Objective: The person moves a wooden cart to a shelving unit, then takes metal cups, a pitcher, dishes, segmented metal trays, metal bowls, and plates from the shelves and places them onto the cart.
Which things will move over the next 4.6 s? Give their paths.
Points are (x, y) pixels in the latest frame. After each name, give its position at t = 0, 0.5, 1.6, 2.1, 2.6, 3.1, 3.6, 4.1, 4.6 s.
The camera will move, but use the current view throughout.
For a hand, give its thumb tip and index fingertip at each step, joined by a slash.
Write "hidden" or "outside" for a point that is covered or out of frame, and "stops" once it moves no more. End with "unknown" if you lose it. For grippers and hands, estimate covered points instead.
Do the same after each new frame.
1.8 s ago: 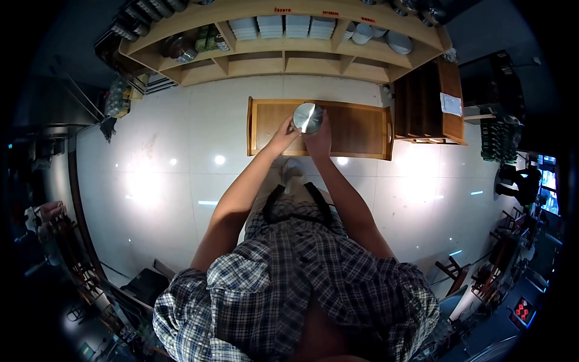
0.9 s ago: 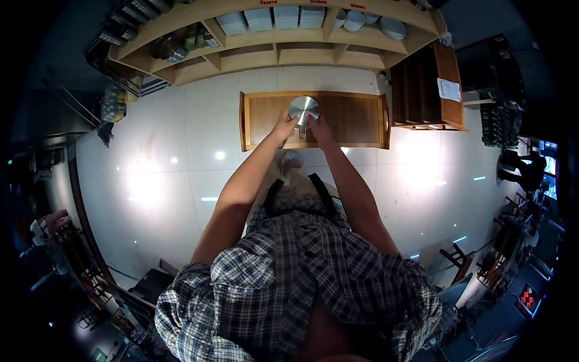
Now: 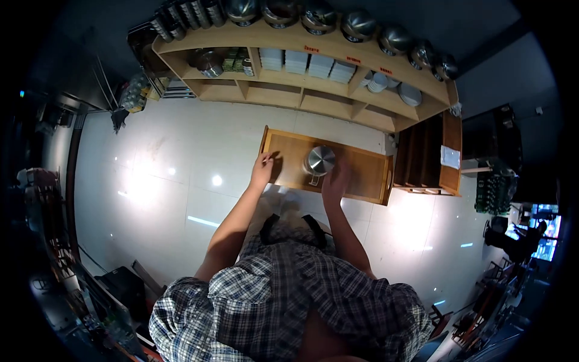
metal cup: hidden hidden (178, 28) (178, 28) (180, 27) (181, 26) (162, 31) (166, 33) (163, 37)
metal cup: hidden hidden hidden hidden hidden hidden (183, 30) (169, 24) (168, 33)
left hand: (271, 159)/(269, 152) (191, 160)/(195, 157) (168, 68)/(167, 60) (174, 32)/(173, 22) (183, 31)/(181, 21) (183, 29)/(182, 18) (165, 34)/(162, 23) (164, 39)/(165, 23) (162, 41)/(167, 23)
right hand: (329, 172)/(340, 161) (237, 164)/(238, 161) (202, 69)/(201, 67) (197, 53)/(197, 51) (188, 46)/(188, 46) (190, 40)/(190, 40) (179, 36)/(188, 23) (165, 29)/(177, 15) (163, 36)/(177, 27)

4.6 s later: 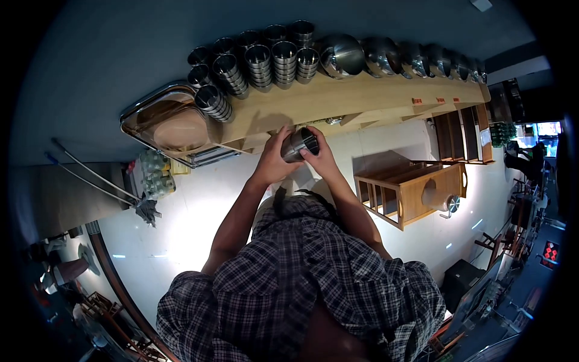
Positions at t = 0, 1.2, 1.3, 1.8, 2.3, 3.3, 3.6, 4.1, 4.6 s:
metal cup: (291, 151) (390, 253) (398, 261) (419, 267) (434, 253) (411, 198) stops
metal cup: (304, 144) (397, 253) (402, 261) (422, 268) (437, 253) (413, 198) stops
left hand: (300, 161)/(285, 123) (389, 262)/(390, 245) (388, 268)/(390, 252) (422, 273)/(424, 263) (432, 261)/(437, 250) (407, 239)/(407, 229) (408, 237)/(408, 228) (409, 239)/(408, 234) (369, 232)/(369, 228)
right hand: (299, 153)/(309, 127) (393, 263)/(406, 247) (398, 268)/(409, 255) (421, 275)/(431, 263) (436, 260)/(444, 247) (412, 204)/(419, 188) (412, 207)/(419, 189) (425, 226)/(426, 219) (398, 219)/(398, 213)

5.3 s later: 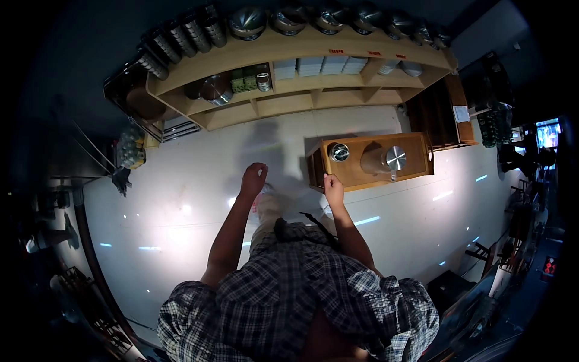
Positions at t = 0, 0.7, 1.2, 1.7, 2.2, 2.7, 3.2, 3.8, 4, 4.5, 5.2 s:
green three-section dish: hidden hidden hidden (234, 78) (235, 79) (233, 91) (225, 124) (225, 135) (226, 133) (227, 129) (217, 112)
left hand: (266, 169)/(264, 167) (284, 189)/(274, 173) unknown
right hand: (324, 175)/(324, 182) (324, 187)/(324, 182) (253, 122)/(253, 110) (237, 94)/(235, 87) (240, 89)/(240, 88) (245, 105)/(243, 102) (238, 110)/(235, 104) (241, 90)/(242, 87) (241, 91)/(242, 88) (247, 111)/(244, 109) (244, 118)/(241, 116)

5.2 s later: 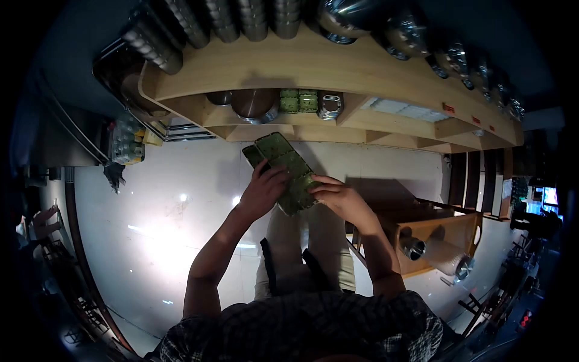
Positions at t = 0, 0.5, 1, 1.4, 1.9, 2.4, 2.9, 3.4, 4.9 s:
green three-section dish: (271, 178) (303, 334) outside (466, 353) (496, 322) (506, 270) (477, 247) (459, 242) (458, 238)
green three-section dish: (289, 170) outside outside (471, 357) (499, 324) (509, 271) (480, 246) (461, 241) (459, 238)
left hand: (280, 190)/(282, 188) (320, 327)/(358, 323) outside (451, 352)/(462, 351) (488, 324)/(499, 321) (501, 275)/(498, 266) (474, 249)/(475, 240) (455, 244)/(450, 234) (485, 269)/(487, 266)
right hand: (322, 203)/(318, 199) outside outside outside (476, 335)/(480, 334) (494, 290)/(497, 287) (483, 274)/(487, 266) (463, 242)/(462, 237) (485, 259)/(485, 254)

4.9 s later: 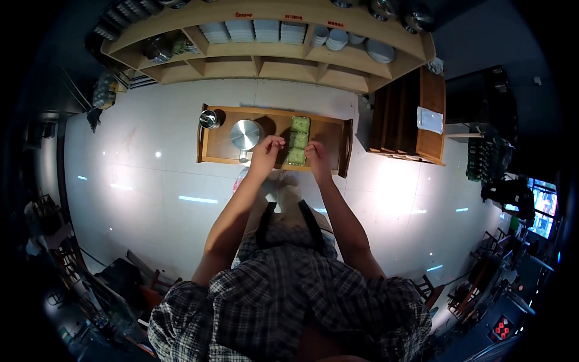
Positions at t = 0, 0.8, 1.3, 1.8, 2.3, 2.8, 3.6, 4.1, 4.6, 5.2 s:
segmented metal tray: (192, 41) (192, 41) (192, 41) (192, 41) (192, 40) (177, 42) (153, 63) (150, 62) (141, 66) (130, 69)
segmented metal tray: hidden hidden hidden hidden hidden hidden (180, 44) (187, 45) (162, 45) (132, 65)
left hand: (277, 143)/(282, 141) (125, 172)/(128, 168) (109, 136)/(108, 124) (122, 84)/(124, 71) (144, 69)/(151, 66) (148, 61)/(154, 58) (149, 71)/(153, 71) (145, 70)/(150, 69) (137, 76)/(141, 75) (132, 84)/(136, 80)
right hand: (310, 148)/(309, 142) (154, 159)/(153, 158) (148, 114)/(148, 106) (152, 65)/(153, 59) (188, 48)/(190, 43) (174, 51)/(175, 49) (179, 47)/(182, 42) (188, 45)/(190, 43) (161, 62)/(161, 60) (127, 85)/(124, 80)

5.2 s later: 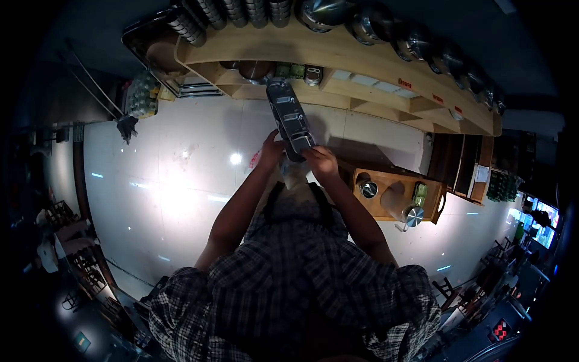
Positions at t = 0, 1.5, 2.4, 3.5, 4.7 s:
segmented metal tray: (287, 122) (274, 156) (391, 260) (439, 217) (435, 205)
segmented metal tray: (291, 118) (275, 153) (391, 257) (438, 215) (434, 203)
left hand: (286, 143)/(282, 132) (259, 158)/(263, 155) (382, 257)/(382, 252) (441, 214)/(439, 216) (432, 203)/(430, 201)
right hand: (309, 159)/(304, 152) (283, 164)/(286, 158) (396, 267)/(396, 262) (439, 220)/(438, 218) (435, 213)/(436, 206)

